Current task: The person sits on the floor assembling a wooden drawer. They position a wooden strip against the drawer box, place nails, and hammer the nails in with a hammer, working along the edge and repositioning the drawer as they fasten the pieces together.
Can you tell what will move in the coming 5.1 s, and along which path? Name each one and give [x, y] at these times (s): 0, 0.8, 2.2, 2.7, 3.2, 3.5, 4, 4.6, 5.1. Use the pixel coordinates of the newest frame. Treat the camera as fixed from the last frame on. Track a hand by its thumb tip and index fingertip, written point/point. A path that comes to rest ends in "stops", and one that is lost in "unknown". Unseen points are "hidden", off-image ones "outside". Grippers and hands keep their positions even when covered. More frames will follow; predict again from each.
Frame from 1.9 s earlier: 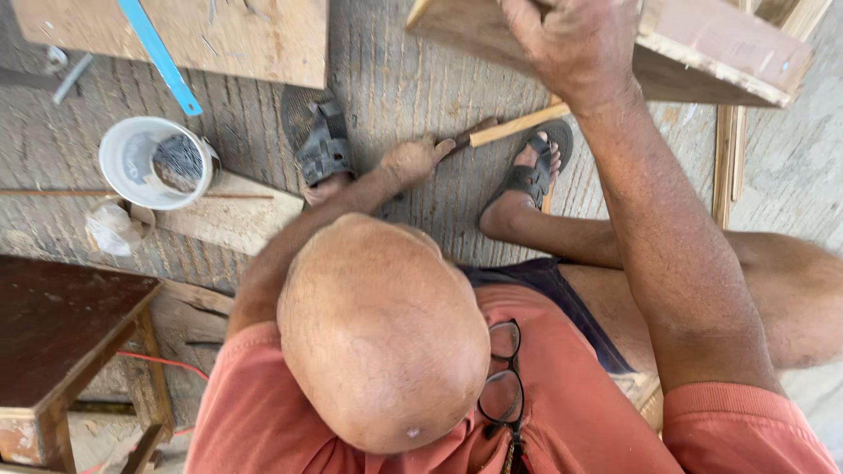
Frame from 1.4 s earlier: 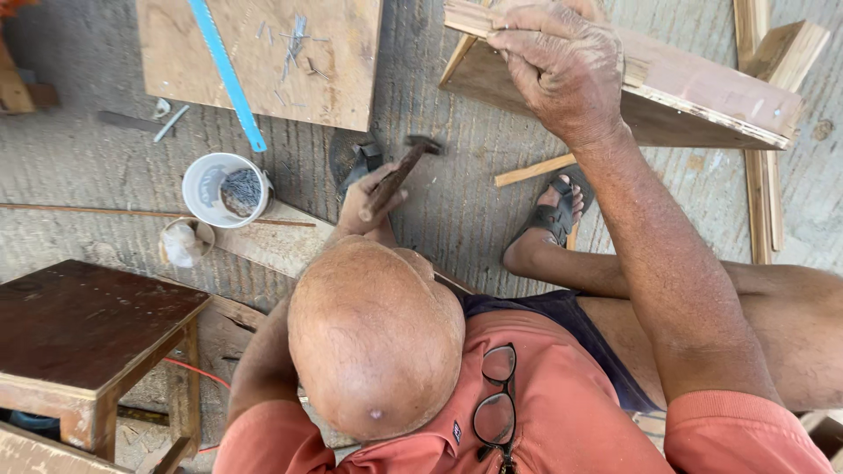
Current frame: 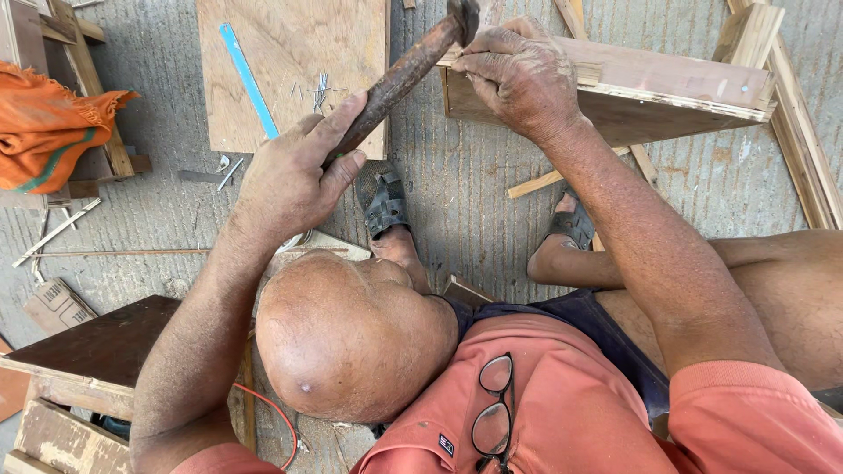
hammer with dark wooden handle: [399, 82] [390, 8] [399, 73] [396, 84] [403, 119] [406, 116] [376, 99] [368, 113] [317, 120]
plywood drawer box: [606, 92] [583, 107] [562, 113] [550, 120] [544, 122] [548, 120] [584, 121] [580, 123] [577, 124]
short wooden trim strip: [520, 66] [485, 82] [489, 86] [483, 89] stops
left hand: [364, 161]/[361, 94] [422, 62]/[400, 19] [425, 62]/[414, 39] [421, 64]/[419, 59] [425, 66]/[426, 68] [427, 67]/[428, 69] [371, 154]/[350, 112] [348, 180]/[324, 119] [324, 175]/[286, 119]
right hand: [471, 77]/[462, 68] [462, 83]/[453, 72] [503, 106]/[504, 87] [498, 108]/[498, 90] [496, 108]/[496, 88] [493, 108]/[489, 93] [505, 114]/[500, 103] stops

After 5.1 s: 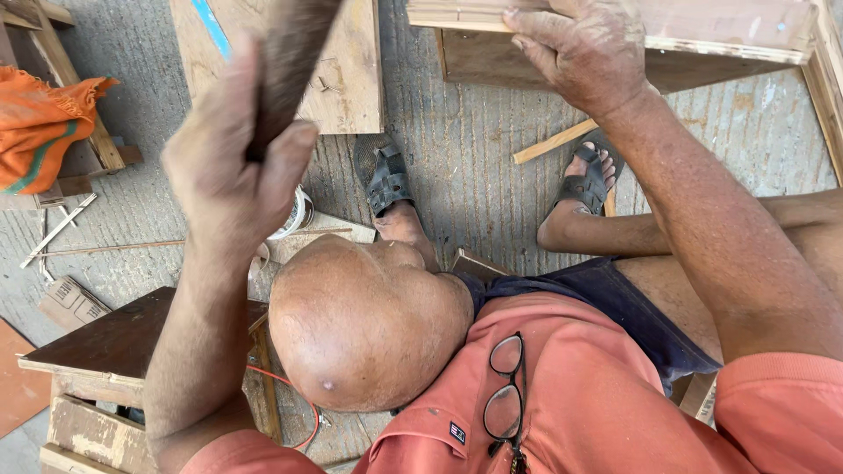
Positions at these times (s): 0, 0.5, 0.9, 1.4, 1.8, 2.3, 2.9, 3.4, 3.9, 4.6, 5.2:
hammer with dark wooden handle: [292, 53] [245, 54] [268, 62] [299, 49] [384, 67] [365, 57] [375, 108] [354, 115] [359, 127] [466, 147] [466, 147]
plywood drawer box: [619, 47] [622, 46] [620, 51] [621, 48] [622, 47] [623, 46] [592, 49] [595, 36] [601, 41] [600, 41] [609, 42]
short wooden trim strip: [498, 16] [501, 16] [500, 21] [501, 19] [502, 19] [503, 18] [502, 4] [504, 21] [503, 23] [504, 19] [525, 23]
left hand: [311, 129]/[250, 51] [307, 137]/[218, 50] [336, 125]/[301, 63] [350, 117]/[328, 64] [369, 131]/[349, 70] [352, 125]/[325, 74] [340, 124]/[332, 124] [306, 70]/[296, 74] [310, 82]/[297, 81] [313, 89]/[302, 87] [305, 78]/[303, 83]
right hand: [523, 50]/[516, 29] [520, 51]/[516, 31] [518, 51]/[511, 30] [524, 43]/[520, 24] [521, 43]/[518, 22] [529, 43]/[527, 29] [556, 41]/[536, 21] [576, 49]/outside [574, 55]/[583, 11] [578, 50]/[586, 16] [605, 57]/[610, 29]

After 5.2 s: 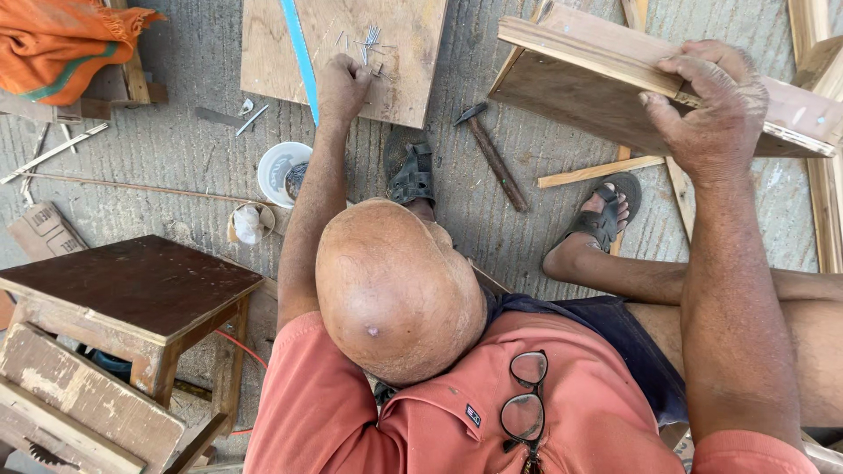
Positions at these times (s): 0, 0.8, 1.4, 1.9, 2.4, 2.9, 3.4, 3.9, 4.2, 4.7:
hammer with dark wooden handle: [493, 159] [493, 159] [493, 159] [493, 159] [493, 159] [492, 159] [483, 159] [500, 194] [512, 169] [570, 134]
plywood drawer box: [665, 95] [661, 113] [660, 105] [675, 106] [673, 109] [675, 91] [676, 97] [671, 106] stops
short wooden trim strip: [593, 61] [584, 68] [569, 62] [574, 62] [575, 57] [580, 57] [585, 56] [581, 62] stops
small steel nail: hidden hidden [636, 74] [649, 81] [646, 79] [656, 81] [657, 74] [645, 79] stops
left hand: [365, 64]/[362, 68] [536, 10]/[553, 16] [631, 72]/[634, 67] [645, 80]/[653, 70] [598, 73]/[607, 61] [524, 169]/[509, 139] [510, 159]/[497, 140] [527, 228]/[503, 177] [527, 242]/[511, 182] [583, 218]/[562, 153]
right hand: [658, 108]/[670, 83] [644, 104]/[657, 68] [630, 107]/[646, 63] [646, 85]/[652, 71] [643, 83]/[646, 75] [659, 82]/[658, 80] [656, 76]/[657, 73] [647, 86]/[649, 76] [642, 86]/[645, 78] [639, 86]/[645, 81]

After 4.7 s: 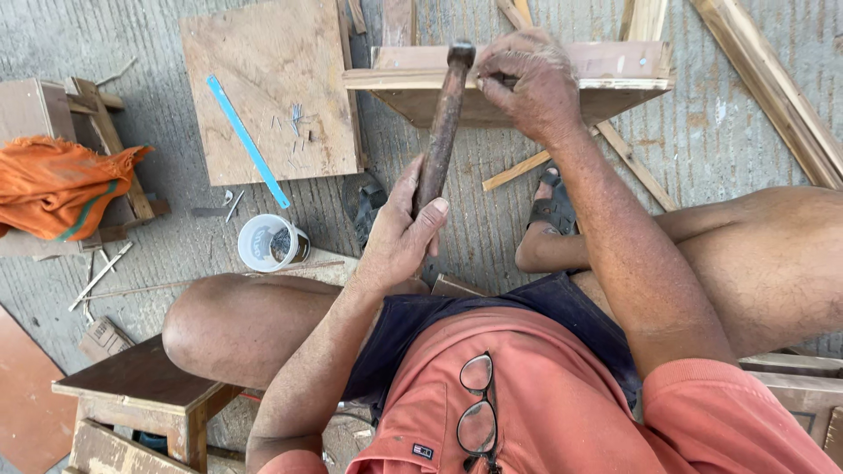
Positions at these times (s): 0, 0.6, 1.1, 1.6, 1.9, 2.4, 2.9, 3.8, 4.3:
hammer with dark wooden handle: [441, 138] [444, 138] [423, 148] [426, 149] [436, 150] [426, 149] [416, 132] [380, 126] [320, 217]
left hand: [443, 207]/[423, 158] [440, 213]/[424, 159] [426, 197]/[417, 159] [424, 208]/[413, 177] [429, 207]/[424, 173] [415, 211]/[404, 173] [404, 210]/[387, 166] [385, 231]/[380, 188] [384, 237]/[375, 213]
right hand: [481, 81]/[483, 75] [481, 86]/[485, 78] [498, 102]/[497, 77] [498, 100]/[500, 81] stops

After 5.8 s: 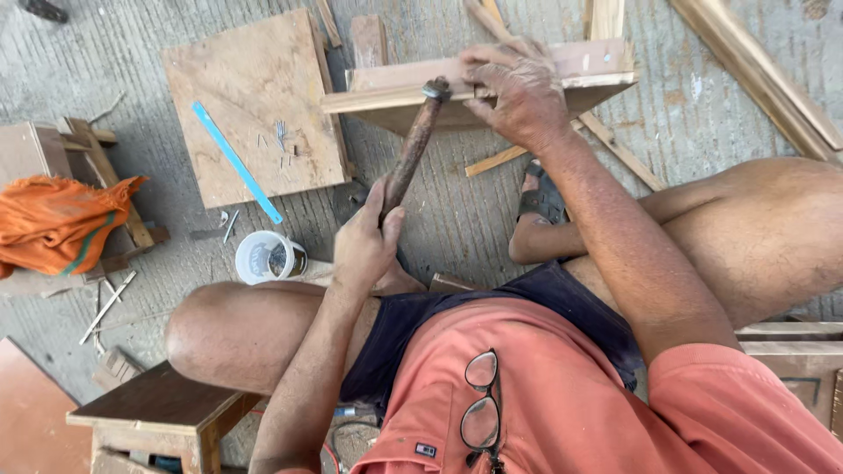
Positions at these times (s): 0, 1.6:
hammer with dark wooden handle: [411, 153] [413, 221]
right hand: [470, 101]/[470, 87] [483, 167]/[462, 155]

